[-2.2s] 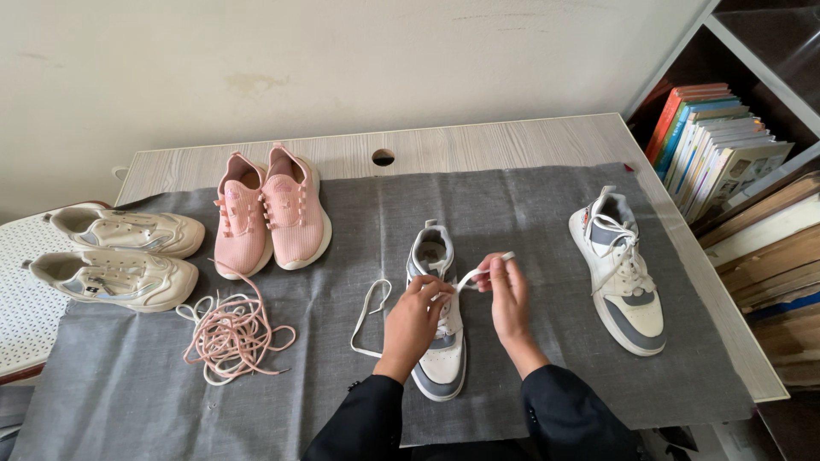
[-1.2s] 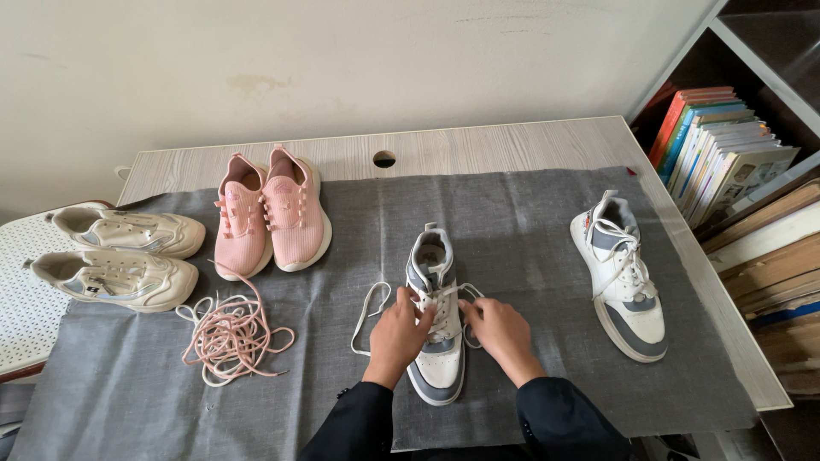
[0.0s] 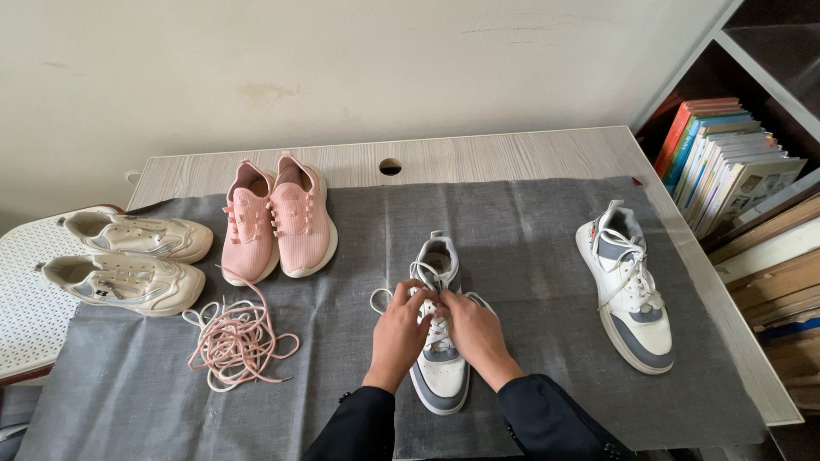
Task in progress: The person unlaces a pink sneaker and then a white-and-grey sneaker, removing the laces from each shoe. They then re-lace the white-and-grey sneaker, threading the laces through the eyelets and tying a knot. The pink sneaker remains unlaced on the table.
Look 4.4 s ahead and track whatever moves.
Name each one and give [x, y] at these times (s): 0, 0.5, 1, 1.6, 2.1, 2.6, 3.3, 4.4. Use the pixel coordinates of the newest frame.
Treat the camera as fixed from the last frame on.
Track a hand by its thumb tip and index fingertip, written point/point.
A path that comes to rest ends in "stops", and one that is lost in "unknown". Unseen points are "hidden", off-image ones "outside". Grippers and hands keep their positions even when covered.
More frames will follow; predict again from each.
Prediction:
white shoelace: [434, 307] [438, 311] [441, 309] [437, 317] [438, 326] [439, 329] [445, 311] [450, 310]
left hand: [432, 318]/[432, 299] [432, 315]/[430, 302] [457, 340]/[456, 338] [424, 324]/[429, 314] [437, 365]/[437, 374] [419, 326]/[416, 313] [433, 329]/[425, 308] [446, 316]/[436, 312]
right hand: [440, 305]/[441, 301] [450, 311]/[439, 338] [455, 296]/[438, 314] [427, 347]/[430, 367] [428, 329]/[425, 333] [418, 387]/[422, 392] [457, 310]/[458, 302] [454, 315]/[456, 308]

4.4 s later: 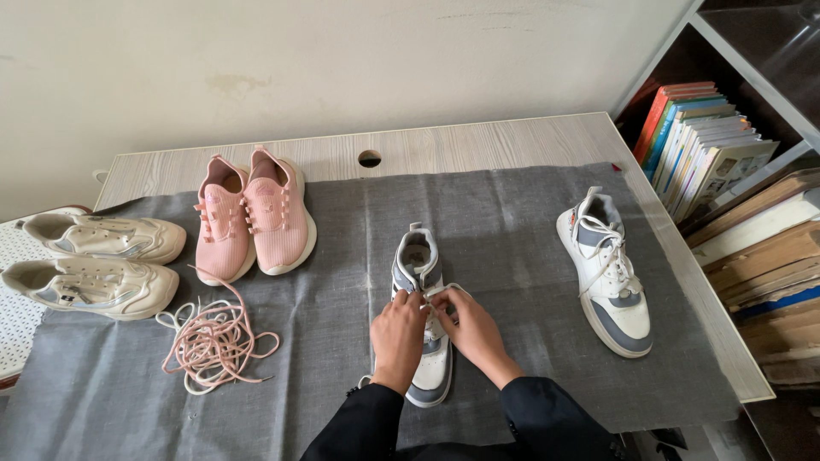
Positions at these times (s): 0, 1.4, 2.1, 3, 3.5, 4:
white shoelace: [430, 305] [426, 306] [426, 309] [424, 321] stops
left hand: [427, 311]/[416, 307] [432, 328]/[434, 324] [429, 322]/[427, 323] [420, 339]/[421, 339] [418, 345]/[428, 348] [430, 341]/[429, 338]
right hand: [435, 310]/[436, 303] [444, 303]/[435, 311] [448, 316]/[435, 319] [438, 336]/[420, 350] [433, 345]/[437, 356] [451, 329]/[443, 359]

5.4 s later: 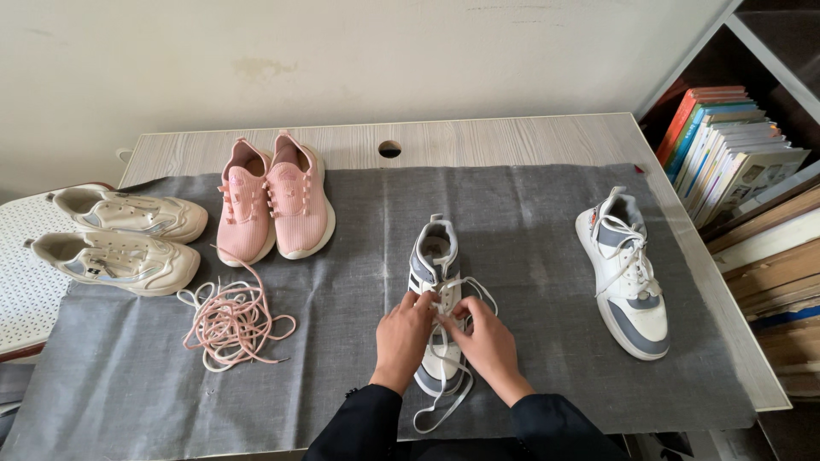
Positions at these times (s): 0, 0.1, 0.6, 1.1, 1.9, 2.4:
white shoelace: [446, 315] [445, 313] [459, 299] [442, 301] stops
left hand: [431, 312]/[433, 299] [432, 312]/[433, 301] [434, 304]/[430, 302] [428, 304]/[431, 302] [432, 295]/[417, 308] [435, 299]/[426, 303]
right hand: [442, 321]/[459, 318] [435, 320]/[454, 315] [477, 283]/[487, 278] [442, 312]/[449, 293] [437, 310]/[441, 288] [441, 313]/[446, 284]

